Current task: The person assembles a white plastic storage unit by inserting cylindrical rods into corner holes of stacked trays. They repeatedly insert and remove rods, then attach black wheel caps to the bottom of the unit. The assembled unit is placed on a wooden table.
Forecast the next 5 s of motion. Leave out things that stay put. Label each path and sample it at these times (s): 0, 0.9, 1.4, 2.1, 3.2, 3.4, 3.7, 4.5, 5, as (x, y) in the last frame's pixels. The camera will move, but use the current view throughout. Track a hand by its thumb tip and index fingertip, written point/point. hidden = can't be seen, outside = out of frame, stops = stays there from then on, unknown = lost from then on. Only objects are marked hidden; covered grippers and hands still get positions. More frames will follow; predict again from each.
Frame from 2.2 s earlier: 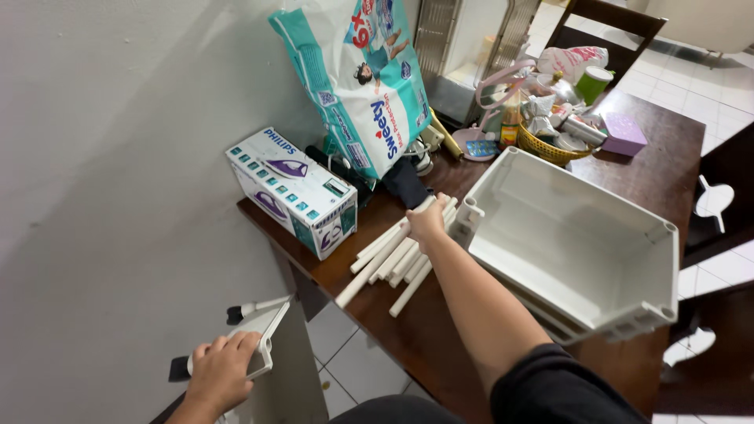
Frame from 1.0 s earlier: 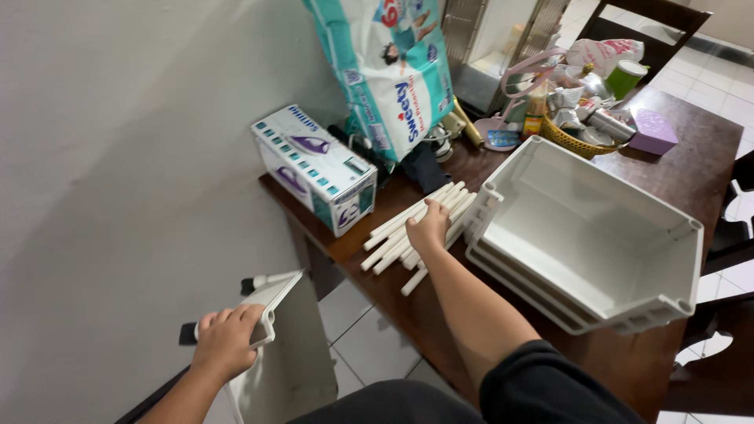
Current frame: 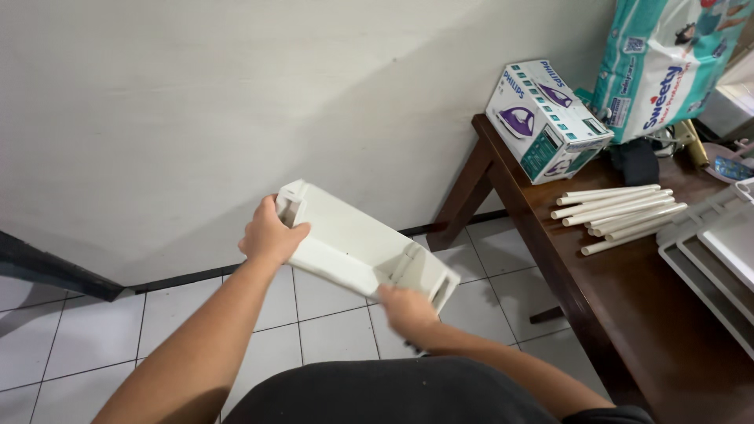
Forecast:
white plastic tray: (359, 250) (430, 232) (441, 228) (471, 219) (404, 225) (403, 225) (412, 221) (344, 252) (321, 192)
black caster wheel: (379, 208) (326, 274) (351, 280) (414, 270) (475, 259) (488, 274) (485, 268) (609, 249) (521, 237)
black caster wheel: (346, 220) (356, 242) (397, 240) (582, 182) (477, 161) (475, 160) (485, 153) (303, 126) (305, 83)
black caster wheel: hidden (453, 304) (468, 306) (458, 348) hidden hidden hidden (456, 262) (437, 242)
black caster wheel: hidden (531, 293) (554, 291) (562, 310) hidden hidden hidden (420, 225) (406, 175)
short white plastic leg: hidden hidden hidden (383, 228) (430, 257) (429, 259) (438, 264) (281, 195) (288, 193)
short white plastic leg: hidden (363, 191) (398, 184) (543, 145) (441, 149) (439, 149) (446, 144) (293, 152) (272, 97)
short white plastic leg: hidden (453, 289) (468, 290) (453, 335) hidden hidden hidden (443, 286) (415, 257)
short white plastic leg: hidden hidden (547, 270) (552, 290) hidden hidden hidden hidden (394, 181)
left hand: (302, 227)/(279, 201) (353, 220)/(361, 191) (390, 216)/(399, 187) (416, 238)/(425, 210) (424, 274)/(414, 247) (424, 276)/(416, 250) (425, 281)/(421, 256) (320, 208)/(287, 189) (310, 212)/(270, 205)
right hand: (383, 300)/(386, 299) (490, 235)/(486, 233) (513, 237)/(504, 236) (545, 233)/(527, 230) (454, 284)/(460, 260) (457, 282)/(459, 273) (465, 293)/(477, 267) (552, 247)/(561, 238) (492, 244)/(479, 234)

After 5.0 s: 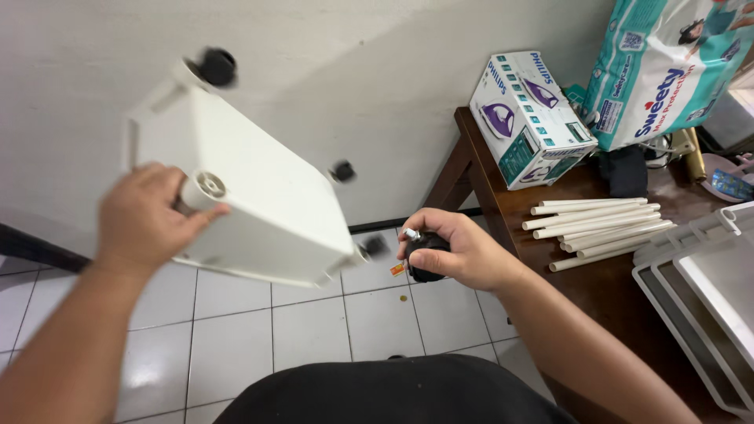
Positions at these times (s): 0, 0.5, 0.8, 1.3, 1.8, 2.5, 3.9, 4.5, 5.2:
white plastic tray: (242, 188) (344, 247) (389, 257) (418, 260) (370, 267) (331, 286) (419, 270) (359, 289) (372, 280)
black caster wheel: (426, 257) (531, 270) (587, 311) (597, 315) stops
black caster wheel: (216, 67) (364, 133) (423, 156) (457, 172) (432, 205) (379, 286) (467, 312) (441, 223) (398, 145)
black caster wheel: (373, 246) (439, 342) (468, 369) hidden hidden hidden (467, 261) (417, 272) (458, 251)
black caster wheel: (343, 172) (442, 251) (487, 281) (508, 294) (450, 302) (396, 186) (472, 192) (412, 192) (425, 174)
short white plastic leg: (200, 190) (290, 227) (336, 232) (369, 259) (336, 314) (357, 390) hidden (402, 372) (437, 336)
short white plastic leg: (174, 82) (329, 140) (392, 156) (424, 169) (402, 192) (349, 276) (430, 304) (402, 216) (363, 173)
short white plastic leg: (348, 261) (406, 343) (446, 363) hidden hidden hidden (455, 258) hidden hidden
short white plastic leg: (329, 178) (428, 253) (472, 279) (492, 290) (437, 295) (374, 184) (448, 186) (392, 188) (407, 177)
left hand: (229, 211)/(178, 203) (312, 249)/(284, 232) (351, 257)/(332, 236) (383, 282)/(360, 259) (332, 318)/(330, 302) (343, 301)/(358, 260) (413, 312)/(425, 297) (389, 233)/(403, 217) (376, 192)/(375, 186)
right hand: (410, 258)/(404, 244) (523, 277)/(516, 252) (579, 312)/(591, 299) (607, 298)/(630, 297) (421, 227)/(434, 206) (360, 307)/(369, 274) (448, 327)/(460, 305) (425, 367)/(422, 319) (434, 328)/(432, 326)

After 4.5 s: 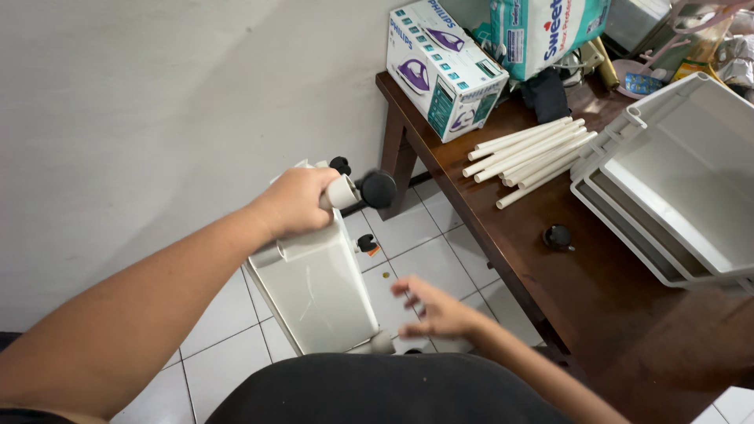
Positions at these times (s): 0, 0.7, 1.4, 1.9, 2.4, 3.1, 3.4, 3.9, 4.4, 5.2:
white plastic tray: (312, 277) (328, 264) (362, 239) (397, 252) (441, 274) (401, 302) (409, 270) (412, 263) (413, 270) (431, 261)
black caster wheel: (377, 190) (312, 123) (253, 134) (238, 144) (385, 223) (397, 255) (404, 238) (393, 213) (403, 217) (421, 209)
black caster wheel: (366, 244) (396, 211) (433, 170) hidden hidden (371, 367) (388, 354) (419, 329) (420, 335) (429, 325)
black caster wheel: (339, 166) (342, 144) (345, 116) hidden hidden hidden hidden hidden hidden hidden
short white plastic leg: (375, 344) (406, 300) (472, 291) (511, 291) (563, 349) (435, 316) (439, 281) (525, 247) (574, 238) (586, 259)
short white plastic leg: (337, 193) (285, 160) (258, 195) (250, 203) (359, 243) (390, 290) (388, 267) (381, 252) (388, 255) (407, 246)
short white plastic leg: (318, 167) (325, 152) (333, 133) (392, 149) (403, 195) (415, 243) (411, 212) (409, 192) (418, 199) (428, 189)
left hand: (328, 213)/(339, 194) (305, 176)/(302, 171) (289, 190)/(285, 183) (275, 203)/(271, 198) (373, 265)/(382, 255) (400, 303)/(401, 297) (395, 281)/(405, 273) (396, 263)/(406, 254) (401, 266)/(411, 258) (423, 256)/(427, 252)
right hand: (403, 332)/(392, 288) (402, 293)/(402, 292) (463, 292)/(468, 264) (518, 275)/(507, 272) (572, 327)/(560, 331) (454, 306)/(440, 303) (452, 278)/(446, 275) (542, 257)/(518, 254) (585, 256)/(554, 244) (536, 265)/(542, 260)

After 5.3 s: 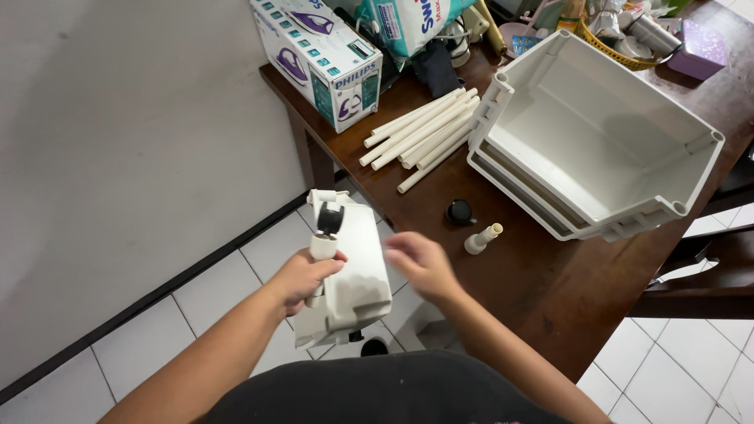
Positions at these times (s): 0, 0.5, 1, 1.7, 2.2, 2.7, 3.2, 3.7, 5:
white plastic tray: (350, 271) (333, 277) (322, 294) (292, 291) (262, 274) (264, 275) (274, 262) stops
black caster wheel: (330, 218) (336, 220) (303, 278) (355, 278) (316, 268) (322, 269) (316, 246) (317, 299) (475, 270)
black caster wheel: (356, 336) (357, 336) hidden hidden hidden hidden (208, 267) stops
short white plastic leg: (320, 259) (361, 255) (337, 289) (386, 304) (336, 283) (339, 285) (309, 274) (290, 295) (322, 277)
left hand: (341, 263)/(346, 259) (309, 246)/(330, 252) (334, 279)/(333, 279) (290, 295)/(291, 272) (277, 298)/(283, 289) (299, 305)/(297, 298) (313, 287)/(317, 259) (304, 330)/(291, 292) (329, 306)/(332, 285)
right hand: (392, 254)/(389, 243) (342, 246)/(343, 241) (321, 312)/(331, 285) (368, 299)/(367, 292) (327, 287)/(331, 283) (331, 288)/(333, 281) (314, 274)/(318, 264) (320, 318)/(330, 286) (445, 281)/(450, 266)

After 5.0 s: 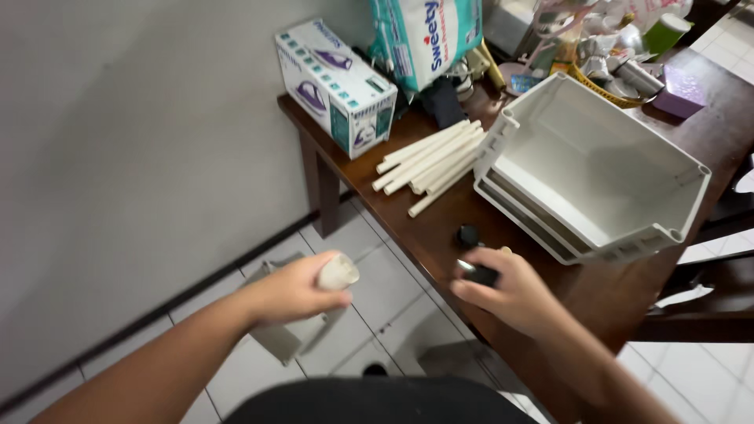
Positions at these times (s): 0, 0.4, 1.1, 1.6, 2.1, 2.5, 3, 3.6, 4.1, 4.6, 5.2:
white plastic tray: (289, 312) (289, 312) (289, 312) (289, 312) (289, 312) (289, 312) (289, 312) (289, 312) (289, 312) (289, 275) (275, 272)
black caster wheel: (481, 276) (453, 238) (438, 212) (442, 198) stops
black caster wheel: (216, 266) (216, 266) (216, 266) (216, 266) (216, 266) (216, 266) (216, 266) (216, 266) (216, 266) (227, 260) (214, 295)
black caster wheel: (249, 230) (249, 230) (249, 230) (249, 230) (249, 230) (249, 230) (249, 230) (249, 230) (249, 230) (255, 228) (264, 271)
short white plastic leg: (335, 276) (381, 231) (376, 230) (422, 227) (524, 253) (508, 259) (502, 256) stops
left hand: (340, 303)/(343, 283) (400, 248)/(393, 240) (383, 228)/(386, 231) (425, 209)/(432, 214) (436, 239)/(437, 238) (406, 233)/(407, 232) (308, 257)/(323, 265) (262, 311)/(271, 310) (264, 324)/(271, 324) (271, 325)/(275, 324) (264, 318)/(270, 317)
right hand: (451, 284)/(455, 270) (440, 234)/(435, 229) (429, 209)/(445, 211) (407, 257)/(410, 249) (530, 259)/(540, 253) (510, 263)/(527, 238) (397, 251)/(390, 240) (314, 304)/(310, 298) (322, 319)/(309, 312) (328, 312)/(318, 308) (309, 300)/(300, 301)

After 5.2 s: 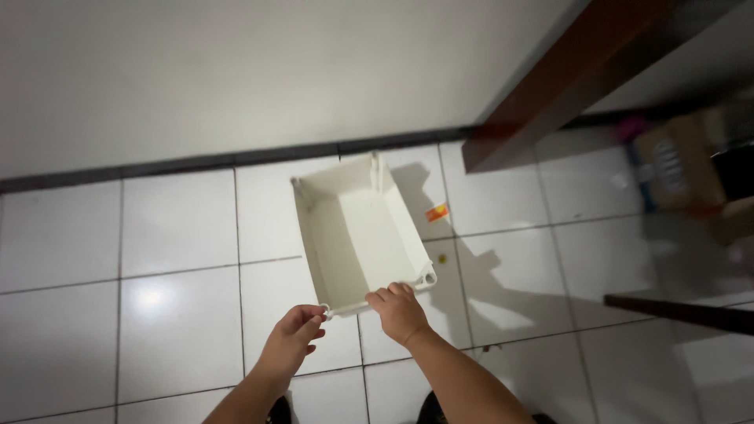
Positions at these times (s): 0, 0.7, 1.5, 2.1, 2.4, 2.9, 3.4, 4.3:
white plastic tray: (359, 236) outside hidden hidden hidden hidden outside outside
black caster wheel: (365, 278) outside outside hidden hidden outside outside hidden
left hand: (317, 318)/(324, 316) outside/(219, 265) unknown
right hand: (386, 307)/(371, 300) outside unknown

